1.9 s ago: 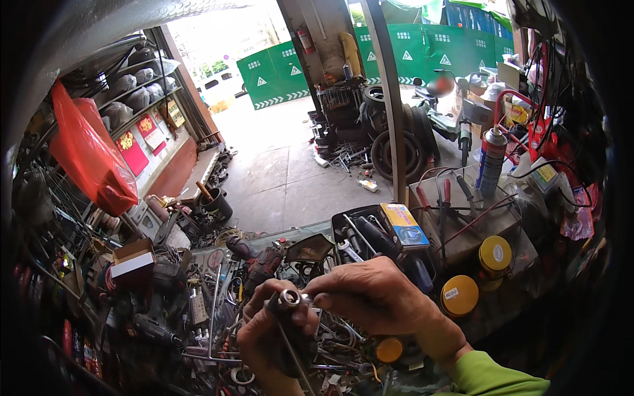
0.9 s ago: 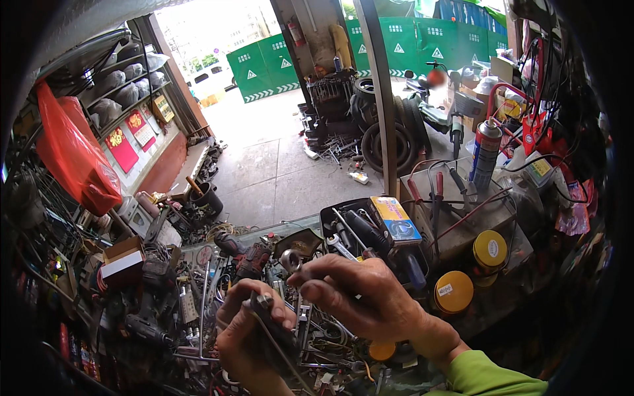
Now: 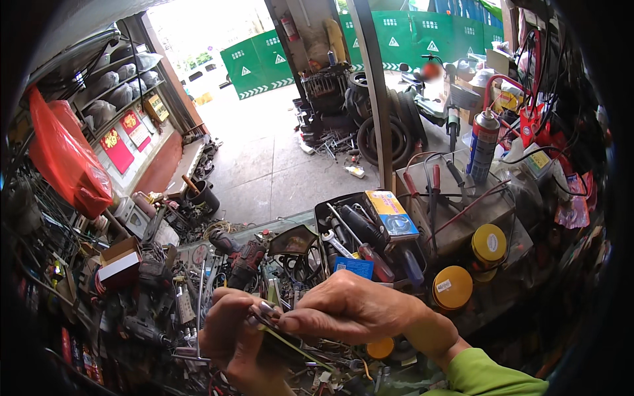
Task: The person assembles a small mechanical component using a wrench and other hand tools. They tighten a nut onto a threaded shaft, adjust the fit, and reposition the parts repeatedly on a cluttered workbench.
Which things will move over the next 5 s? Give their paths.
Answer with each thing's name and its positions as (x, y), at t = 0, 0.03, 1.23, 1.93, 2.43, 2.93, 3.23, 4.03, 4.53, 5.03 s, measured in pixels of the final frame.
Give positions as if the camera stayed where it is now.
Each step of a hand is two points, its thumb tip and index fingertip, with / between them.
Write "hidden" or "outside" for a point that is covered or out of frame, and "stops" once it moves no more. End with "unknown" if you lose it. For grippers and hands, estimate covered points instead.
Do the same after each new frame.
silver combination wrench: (292, 319) (290, 320) (330, 272) (293, 301) (258, 310) (265, 308) (264, 308) (320, 295) (330, 262) (338, 321)
slim yellowish steel wrench: (294, 346) (292, 347) (298, 362) (283, 378) (247, 377) (250, 363) (257, 353) (292, 338) (292, 355) (287, 355)
round black horn with bracket: (280, 347) (276, 349) (289, 352) (280, 372) (234, 358) (245, 348) (249, 340) (277, 329) (289, 344) (283, 345)
left hand: (252, 326)/(250, 302) (250, 324)/(247, 304) (286, 323)/(302, 305) (260, 344)/(275, 328) (192, 330)/(198, 300) (202, 313)/(220, 281) (210, 309)/(222, 275) (276, 298)/(275, 281) (276, 314)/(298, 300) (266, 314)/(289, 296)
right hand: (292, 325)/(309, 332) (287, 325)/(306, 333) (329, 243)/(327, 253) (294, 262)/(291, 276) (259, 296)/(283, 319) (258, 297)/(276, 310) (260, 294)/(267, 309) (311, 309)/(298, 288) (340, 216)/(323, 254) (316, 341)/(313, 317)

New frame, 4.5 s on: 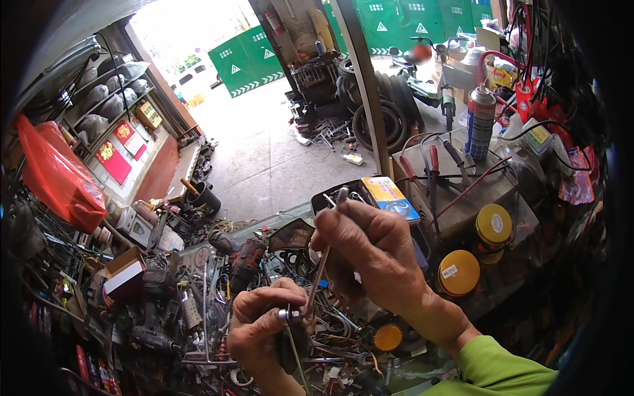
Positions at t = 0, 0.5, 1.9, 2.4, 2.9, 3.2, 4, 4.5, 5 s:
silver combination wrench: (324, 257) (334, 320) (290, 260) (308, 256) (321, 348) (306, 261) (311, 324) (328, 229) (329, 314)
left hand: (275, 314)/(297, 297) (265, 314)/(288, 294) (282, 314)/(287, 294) (270, 310)/(286, 298) (269, 309)/(281, 292) (290, 324)/(293, 303) (275, 320)/(282, 300) (259, 311)/(277, 296) (271, 301)/(274, 286)
right hand: (330, 208)/(317, 249) (311, 342)/(307, 317) (281, 258)/(285, 279) (298, 249)/(290, 275) (290, 332)/(285, 324) (292, 271)/(294, 290) (295, 332)/(291, 311) (311, 235)/(309, 265) (308, 319)/(280, 302)

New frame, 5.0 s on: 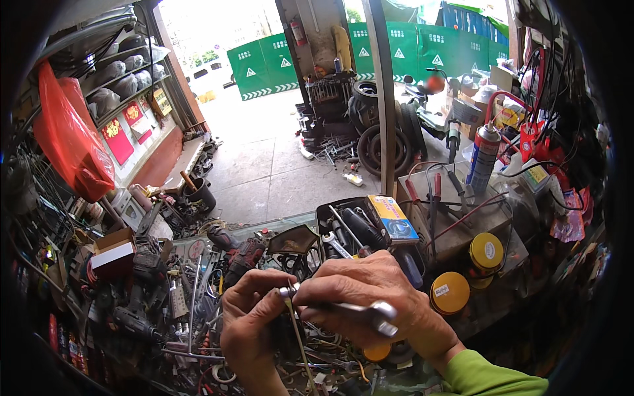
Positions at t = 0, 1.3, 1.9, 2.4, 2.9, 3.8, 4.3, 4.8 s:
silver combination wrench: (342, 308) (339, 242) (352, 285) (350, 298) (347, 242) (332, 250) (298, 267) (296, 254)
slim yellowish steel wrench: (300, 342) (323, 343) (299, 334) (308, 341) (316, 332) (323, 301) (333, 334) hidden
round black horn with bracket: (284, 335) (305, 331) (288, 328) (296, 334) (304, 325) (318, 308) (313, 314) hidden
left hand: (282, 293)/(286, 279) (312, 299)/(307, 282) (275, 280)/(286, 265) (292, 293)/(297, 274) (296, 277)/(301, 266) (295, 276)/(293, 274) (297, 270)/(299, 263) (297, 262)/(308, 266)
right hand: (318, 313)/(299, 291) (328, 248)/(320, 276) (311, 295)/(308, 280) (313, 313)/(309, 293) (319, 259)/(317, 261) (308, 261)/(306, 253) (300, 280)/(300, 259) (297, 264)/(307, 254)

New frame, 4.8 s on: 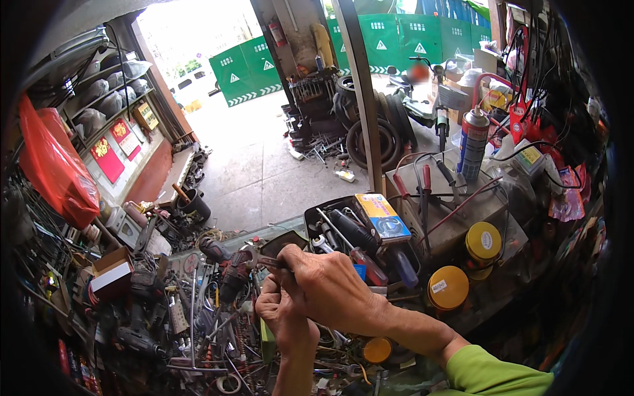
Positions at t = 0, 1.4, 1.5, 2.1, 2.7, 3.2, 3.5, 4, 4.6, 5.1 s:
silver combination wrench: (280, 265) (306, 238) (307, 238) (349, 236) (331, 246) (310, 253) (296, 265) (309, 267) (317, 258) (310, 257)
round black horn with bracket: hidden (324, 297) (324, 297) (328, 304) (325, 300) (301, 301) (284, 296) (286, 301) (298, 308) (294, 309)
left hand: (283, 272)/(295, 275) (329, 287)/(319, 272) (328, 287)/(319, 271) (318, 288)/(309, 267) (318, 289)/(308, 267) (282, 292)/(274, 264) (260, 287)/(253, 268) (268, 285)/(256, 262) (295, 301)/(293, 279) (290, 299)/(281, 271)
right hand: (282, 275)/(292, 264) (294, 255)/(321, 262) (296, 252)/(320, 262) (334, 242)/(326, 254) (312, 262)/(315, 260) (283, 266)/(277, 257) (272, 271)/(264, 265) (284, 274)/(272, 266) (299, 271)/(300, 273) (292, 269)/(288, 268)

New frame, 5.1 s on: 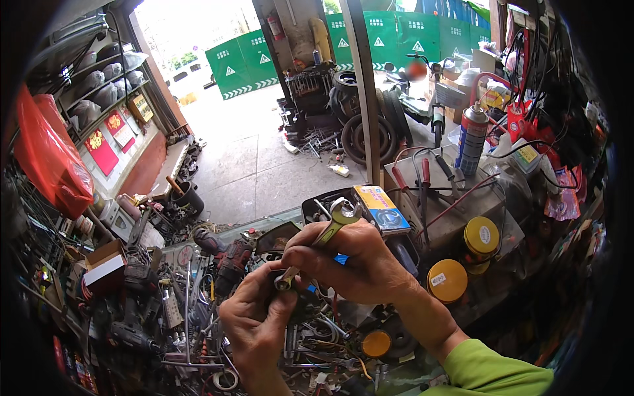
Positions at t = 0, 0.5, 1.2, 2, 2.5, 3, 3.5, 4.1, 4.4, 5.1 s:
silver combination wrench: (314, 246) (303, 245) (291, 261) (295, 256) (311, 242) (299, 240) (311, 235) (331, 246) (324, 247) (303, 250)
slim yellowish steel wrench: hidden hidden hidden (285, 325) (283, 327) (282, 329) (277, 335) hidden hidden (288, 356)
round black horn with bracket: (295, 301) (291, 299) (275, 292) (282, 289) (297, 283) (290, 288) (290, 298) (302, 307) (298, 304) (285, 299)
left hand: (292, 291)/(281, 261) (277, 283)/(263, 260) (253, 283)/(241, 260) (260, 281)/(246, 260) (291, 285)/(277, 255) (250, 276)/(271, 265) (264, 272)/(279, 257) (292, 290)/(296, 272) (282, 283)/(290, 270) (265, 276)/(277, 269)
right hand: (295, 258)/(291, 257) (284, 252)/(273, 256) (275, 260)/(258, 255) (283, 247)/(257, 260) (312, 223)/(277, 230) (298, 225)/(279, 212) (331, 213)/(305, 221) (335, 240)/(330, 224) (331, 237)/(338, 238) (303, 261)/(311, 245)

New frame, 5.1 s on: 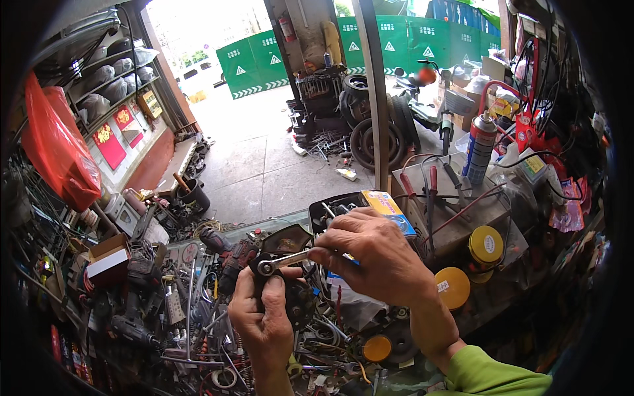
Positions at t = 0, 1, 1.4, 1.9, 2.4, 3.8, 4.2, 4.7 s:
silver combination wrench: (312, 252) (292, 282) (292, 273) (310, 274) (339, 263) (375, 263) (302, 295) (253, 284)
slim yellowish steel wrench: (291, 356) hidden hidden hidden (321, 355) hidden hidden (238, 350)
round black horn with bracket: (291, 300) (270, 303) (273, 299) (286, 296) (311, 304) (342, 309) (281, 288) (238, 309)
left hand: (272, 277)/(285, 270) (256, 279)/(268, 269) (257, 278)/(261, 272) (292, 275)/(279, 259) (329, 312)/(290, 250) (355, 314)/(349, 303) (303, 284)/(293, 280) (236, 293)/(219, 262)
right hand: (311, 264)/(320, 248) (277, 284)/(279, 275) (276, 277)/(285, 275) (300, 278)/(308, 268) (318, 266)/(323, 257) (355, 201)/(381, 227) (270, 349)/(281, 327) (262, 308)/(248, 277)

